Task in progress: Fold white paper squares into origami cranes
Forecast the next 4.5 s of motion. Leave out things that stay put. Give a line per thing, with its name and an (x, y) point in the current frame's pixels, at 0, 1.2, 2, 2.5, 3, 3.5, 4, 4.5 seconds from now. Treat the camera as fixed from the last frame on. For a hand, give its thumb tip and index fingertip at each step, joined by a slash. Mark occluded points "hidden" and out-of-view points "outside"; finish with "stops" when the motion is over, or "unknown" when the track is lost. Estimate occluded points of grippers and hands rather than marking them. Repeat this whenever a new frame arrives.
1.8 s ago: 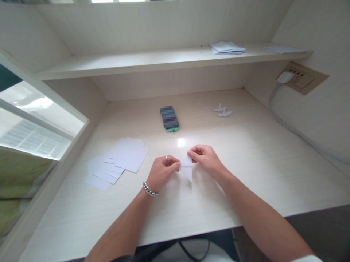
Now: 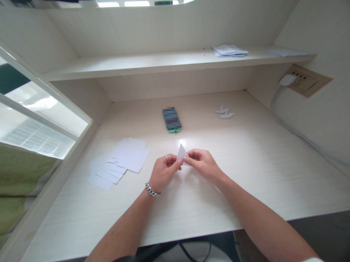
folded white paper square: (182, 155) (182, 155) (180, 162) (182, 156) (178, 155) stops
left hand: (183, 160)/(182, 165) (185, 163)/(183, 168) (180, 157)/(177, 159) (181, 158)/(177, 157) stops
right hand: (184, 158)/(185, 162) (185, 156)/(185, 159) (181, 161)/(182, 164) (183, 157)/(184, 160) (181, 158)/(179, 157) stops

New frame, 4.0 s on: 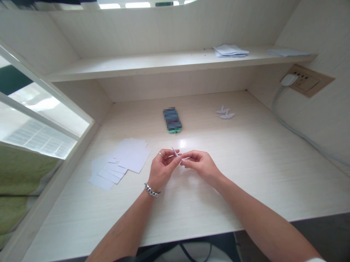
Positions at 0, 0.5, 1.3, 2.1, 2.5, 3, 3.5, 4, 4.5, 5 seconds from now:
folded white paper square: (179, 156) (180, 157) (179, 156) (184, 158) (183, 161) (185, 165) (186, 165) (187, 166) (187, 166) (184, 161)
left hand: (181, 158)/(176, 155) (181, 159)/(176, 156) (180, 158)/(178, 156) (177, 154)/(180, 153) (178, 157)/(179, 153) (181, 160)/(181, 156) (184, 161)/(181, 158) (184, 163)/(180, 163) (182, 161)/(180, 161) (180, 160)/(179, 157)
right hand: (181, 162)/(180, 158) (182, 162)/(181, 157) (182, 161)/(180, 156) (189, 158)/(183, 152) (187, 161)/(183, 154) (185, 162)/(183, 155) (186, 163)/(182, 159) (184, 164)/(182, 162) (186, 164)/(183, 163) (185, 159)/(184, 161)

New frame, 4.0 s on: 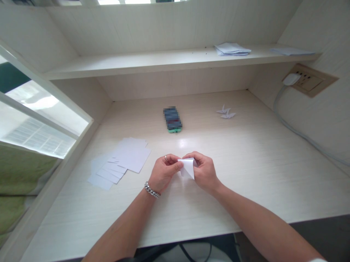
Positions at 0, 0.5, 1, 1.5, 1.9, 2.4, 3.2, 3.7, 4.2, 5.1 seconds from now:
folded white paper square: (187, 167) (187, 166) (184, 162) (180, 154) (182, 155) (182, 159) (183, 161) (183, 161) (182, 161) (184, 158)
left hand: (184, 163)/(180, 163) (183, 162)/(180, 162) (180, 160)/(180, 157) (175, 152)/(172, 153) (182, 158)/(176, 156) (182, 160)/(180, 153) (183, 160)/(183, 154) (183, 161)/(184, 154) (184, 161)/(180, 152) (186, 163)/(178, 155)
right hand: (184, 164)/(182, 162) (186, 164)/(184, 163) (186, 159)/(184, 161) (186, 154)/(186, 151) (187, 154)/(187, 149) (186, 157)/(183, 151) (184, 157)/(183, 152) (184, 157)/(182, 153) (184, 156)/(183, 156) (186, 154)/(188, 150)

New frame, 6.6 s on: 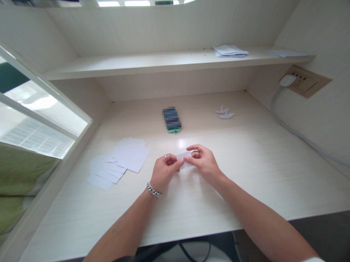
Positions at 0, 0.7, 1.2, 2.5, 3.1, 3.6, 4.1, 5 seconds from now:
left hand: (185, 160)/(178, 163) (179, 155)/(177, 161) (180, 156)/(179, 162) (181, 157)/(179, 159) (182, 156)/(180, 159) (184, 157)/(181, 160) (183, 158)/(181, 161) (178, 154)/(176, 159)
right hand: (185, 157)/(187, 151) (183, 158)/(187, 152) (187, 157)/(190, 150) (179, 164)/(181, 162) (181, 157)/(187, 161) (183, 156)/(188, 157) (184, 154)/(189, 158) (183, 153)/(186, 157)

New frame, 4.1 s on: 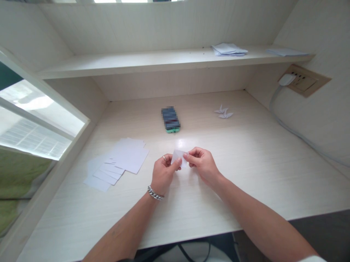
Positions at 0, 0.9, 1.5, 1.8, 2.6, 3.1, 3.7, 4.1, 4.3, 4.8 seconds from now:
folded white paper square: (180, 158) (180, 161) (177, 158) (178, 159) (182, 165) (188, 160) (181, 164) (180, 162) stops
left hand: (183, 158)/(180, 161) (178, 155)/(175, 159) (173, 153)/(172, 158) (180, 157)/(177, 159) (182, 159)/(180, 160) (174, 153)/(171, 155) (179, 156)/(177, 159) (182, 158)/(179, 161) (180, 157)/(177, 159) (176, 154)/(174, 155)
right hand: (183, 155)/(189, 158) (183, 153)/(185, 158) (178, 156)/(184, 163) (181, 158)/(186, 162) (184, 158)/(183, 161) (190, 153)/(190, 156) (187, 159)/(186, 161) (184, 156)/(185, 160) (183, 157)/(184, 161) (184, 161)/(183, 164)

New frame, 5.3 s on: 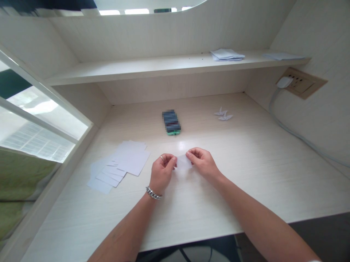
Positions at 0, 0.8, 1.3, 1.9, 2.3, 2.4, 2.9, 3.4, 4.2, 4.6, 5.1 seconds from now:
folded white paper square: (183, 162) (182, 160) (183, 163) (182, 159) (181, 164) (181, 165) (181, 168) (181, 169) (179, 162) stops
left hand: (178, 158)/(176, 161) (180, 159)/(178, 160) (180, 159)/(178, 160) (180, 155)/(179, 154) (181, 162)/(181, 160) (180, 162)/(180, 161) (178, 162)/(179, 162) (180, 165)/(181, 163) (180, 158)/(177, 154) (180, 158)/(177, 155) (176, 155)/(176, 152)
right hand: (185, 154)/(187, 158) (182, 159)/(183, 155) (182, 159)/(184, 160) (182, 154)/(183, 156) (182, 161)/(181, 160) (183, 162)/(181, 159) (185, 164)/(182, 160) (181, 163)/(179, 165) (181, 161)/(179, 159) stops

